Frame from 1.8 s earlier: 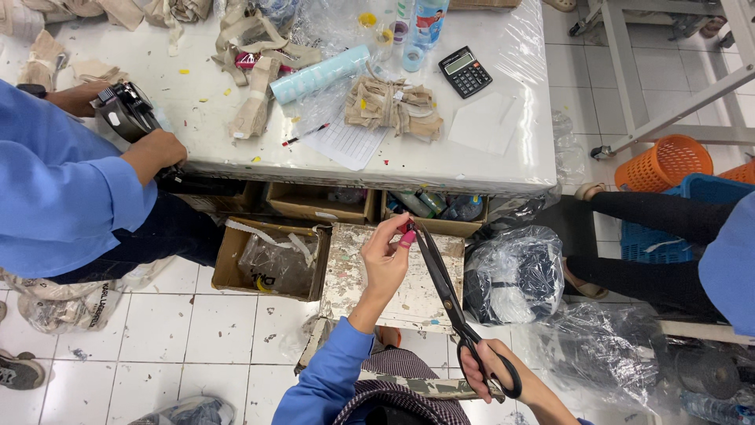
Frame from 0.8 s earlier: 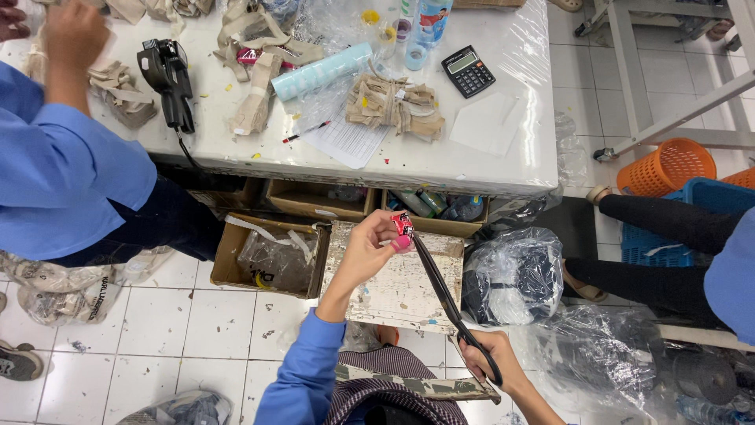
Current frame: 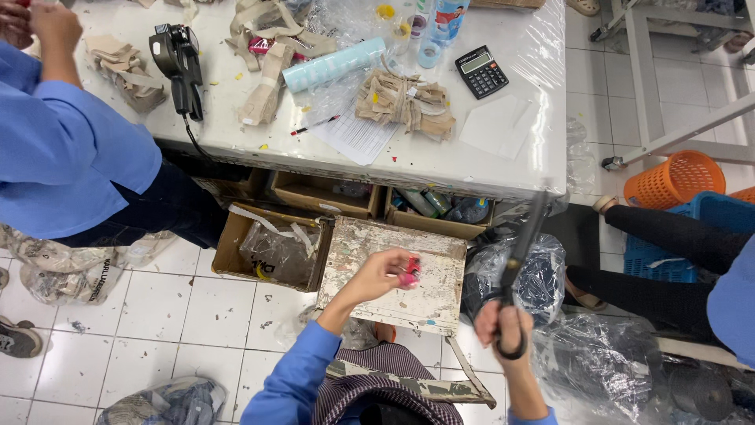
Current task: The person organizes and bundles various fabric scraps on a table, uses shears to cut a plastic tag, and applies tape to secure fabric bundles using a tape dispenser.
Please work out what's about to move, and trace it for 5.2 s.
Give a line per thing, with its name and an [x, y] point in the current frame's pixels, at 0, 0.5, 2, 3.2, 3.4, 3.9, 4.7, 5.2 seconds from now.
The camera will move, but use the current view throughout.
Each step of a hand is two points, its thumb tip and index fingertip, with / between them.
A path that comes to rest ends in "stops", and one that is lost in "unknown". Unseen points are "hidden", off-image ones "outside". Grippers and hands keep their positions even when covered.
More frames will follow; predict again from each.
large black shears: [514, 267] [445, 177] hidden hidden hidden hidden hidden hidden
small red and black plastic packet: [410, 268] [350, 274] outside outside outside stops
left hand: [410, 284]/[417, 263] [363, 300]/[351, 271] outside outside outside outside outside outside
right hand: [498, 322]/[490, 337] [465, 212]/[468, 197] outside outside outside outside outside outside

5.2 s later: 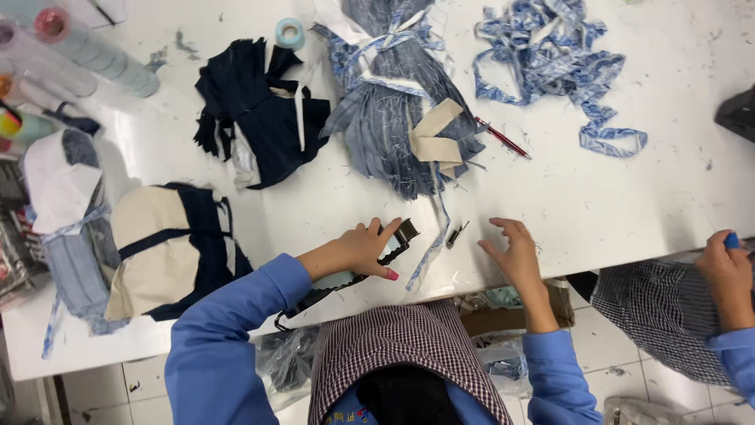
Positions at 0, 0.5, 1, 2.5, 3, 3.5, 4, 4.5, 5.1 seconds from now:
small red and black plastic packet: [455, 234] [455, 234] [448, 206] [428, 204] [361, 209] hidden hidden hidden hidden
left hand: [399, 280]/[397, 223] [428, 231]/[435, 225] [441, 219]/[451, 212] [410, 215]/[419, 205] [348, 213]/[351, 202] [374, 210]/[383, 206] [396, 223]/[406, 219] [401, 226]/[408, 221] [408, 221]/[407, 216]
right hand: [483, 249]/[493, 226] [467, 234]/[463, 230] [487, 217]/[483, 212] [478, 240]/[484, 216] [458, 232]/[453, 222] [451, 237]/[440, 225] [416, 242]/[405, 222] [415, 239]/[413, 241] [422, 238]/[413, 249]

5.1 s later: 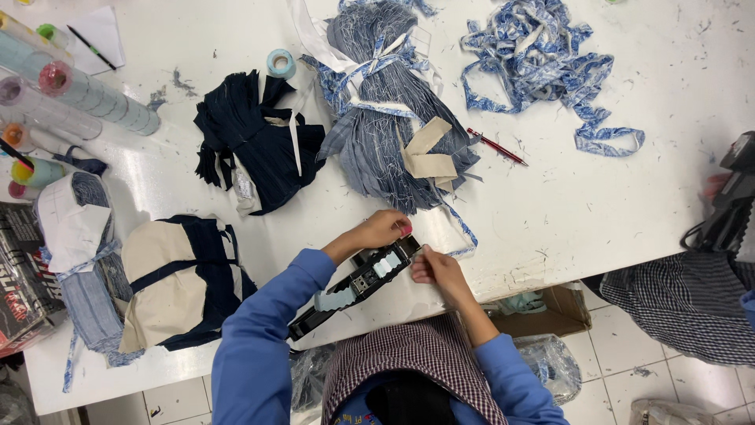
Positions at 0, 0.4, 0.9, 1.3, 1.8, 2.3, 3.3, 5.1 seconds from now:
small red and black plastic packet: hidden [364, 229] [447, 257] [518, 280] hidden hidden hidden hidden
black label gun: [360, 282] [372, 273] [333, 284] [353, 269] [394, 250] [406, 270] [408, 280] [363, 235]
left hand: [409, 236]/[408, 231] [382, 290]/[393, 239] [320, 276]/[335, 234] [328, 259]/[336, 220] [357, 235]/[370, 222] [333, 257]/[346, 239] [298, 237]/[354, 201] [330, 79]/[337, 88]
right hand: [425, 253]/[417, 264] [418, 251]/[405, 241] [371, 250]/[356, 239] [519, 290]/[526, 277] [385, 295]/[401, 272] [423, 317]/[431, 310] [418, 322]/[428, 324] [678, 190]/[638, 198]

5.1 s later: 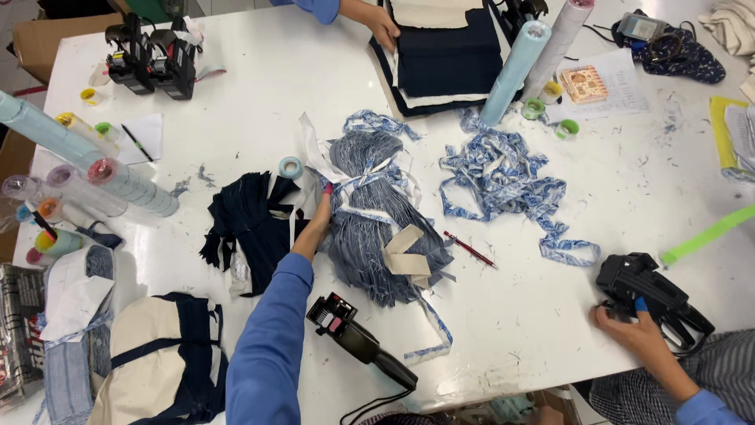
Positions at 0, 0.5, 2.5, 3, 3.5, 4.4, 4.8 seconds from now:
black label gun: [352, 335] [352, 335] [352, 335] [352, 335] [352, 335] [350, 329] [410, 277]
tied bundle of frayed denim pieces: [375, 215] [380, 205] [657, 187] [680, 210] [680, 210] hidden hidden
tangle of blue and white patterned strips: [501, 177] [501, 177] [501, 177] [503, 155] [440, 155] [372, 165] [372, 165]
rounded cream and navy fabric bundle: [163, 358] [163, 358] [163, 358] [163, 358] [163, 358] [169, 366] [246, 369]
left hand: [330, 188]/[336, 192] [346, 159]/[343, 182] unknown
right hand: [638, 305]/[604, 308] [399, 172]/[400, 191] [562, 226]/[585, 243] [484, 162]/[518, 154] [421, 176]/[445, 159] [369, 372]/[382, 359] [413, 313]/[425, 308]

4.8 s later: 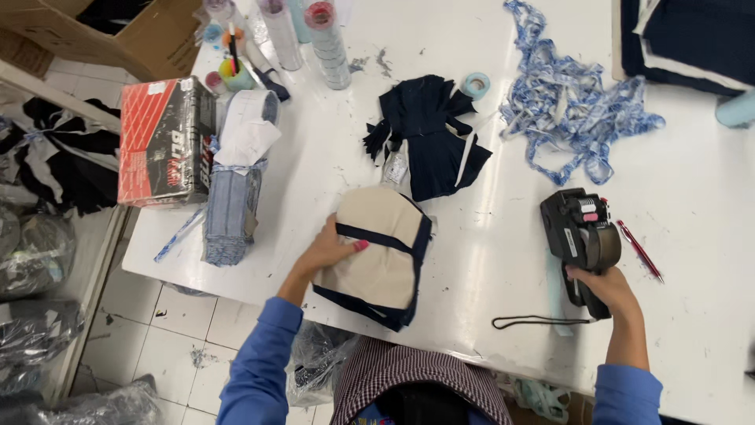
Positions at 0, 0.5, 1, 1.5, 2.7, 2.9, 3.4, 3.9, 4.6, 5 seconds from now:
black label gun: [582, 241] [577, 238] [577, 238] [577, 238] [579, 238] [578, 235] [566, 215] [566, 215] [579, 231] [569, 242]
rounded cream and navy fabric bundle: [375, 256] [438, 284] [410, 274] [412, 268] stops
left hand: [367, 246]/[338, 218] [422, 278]/[404, 254] [338, 265]/[359, 266] [399, 183]/[396, 165] [397, 182]/[397, 173] [393, 181]/[396, 172] [396, 183]/[393, 173] [390, 176]/[391, 166] [398, 182]/[403, 164] [398, 186]/[405, 165]
right hand: [567, 276]/[577, 277] [491, 258]/[485, 269] [428, 279]/[422, 268] [439, 187]/[472, 162] [561, 266]/[570, 279] [561, 263]/[569, 272] [512, 214]/[535, 194] [408, 176]/[411, 155] [573, 281]/[591, 273] [548, 284]/[547, 275]

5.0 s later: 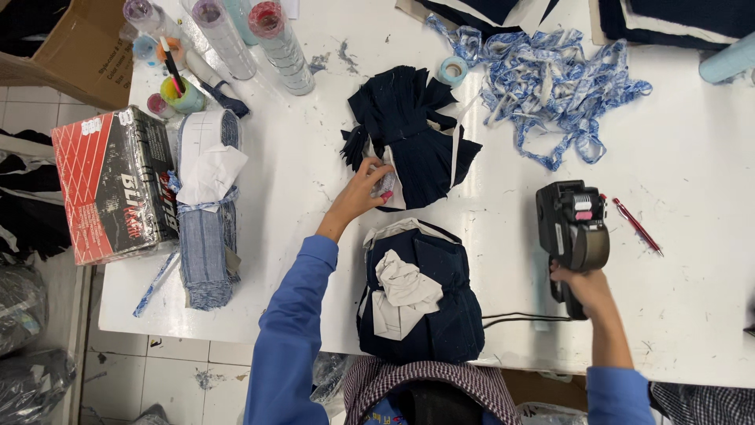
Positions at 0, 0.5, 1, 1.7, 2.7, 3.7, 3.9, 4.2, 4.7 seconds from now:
black label gun: [573, 236] [523, 306] [534, 334] [529, 334] stops
left hand: [388, 199]/[394, 176] [513, 377]/[509, 278] [532, 396]/[545, 298] [503, 351]/[504, 349] [503, 353]/[509, 346] [506, 352]/[512, 347] [501, 348]/[497, 349] [509, 354]/[501, 349] [500, 344]/[489, 355]
right hand: [556, 282]/[554, 272] [505, 345]/[516, 339] [537, 382]/[557, 346] [544, 375]/[560, 347] stops

